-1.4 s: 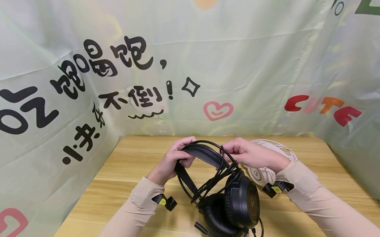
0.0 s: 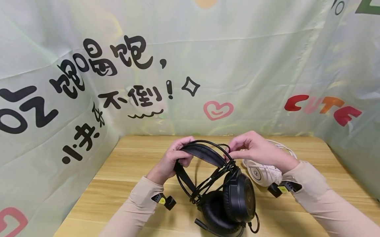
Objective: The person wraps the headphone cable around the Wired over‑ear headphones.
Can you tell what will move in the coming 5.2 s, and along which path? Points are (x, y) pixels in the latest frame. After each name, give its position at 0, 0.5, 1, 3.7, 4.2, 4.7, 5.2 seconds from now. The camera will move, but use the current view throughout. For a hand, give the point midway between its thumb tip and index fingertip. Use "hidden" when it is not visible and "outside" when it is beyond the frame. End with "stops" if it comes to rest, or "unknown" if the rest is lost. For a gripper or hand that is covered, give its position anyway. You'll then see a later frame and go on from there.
black wired over-ear headphones: (218, 188) (219, 186) (221, 185) (206, 167) (205, 166) (202, 160) hidden
left hand: (196, 155) (195, 153) (196, 152) (180, 143) (178, 142) (173, 143) unknown
right hand: (231, 156) (237, 160) (237, 166) (217, 163) unknown

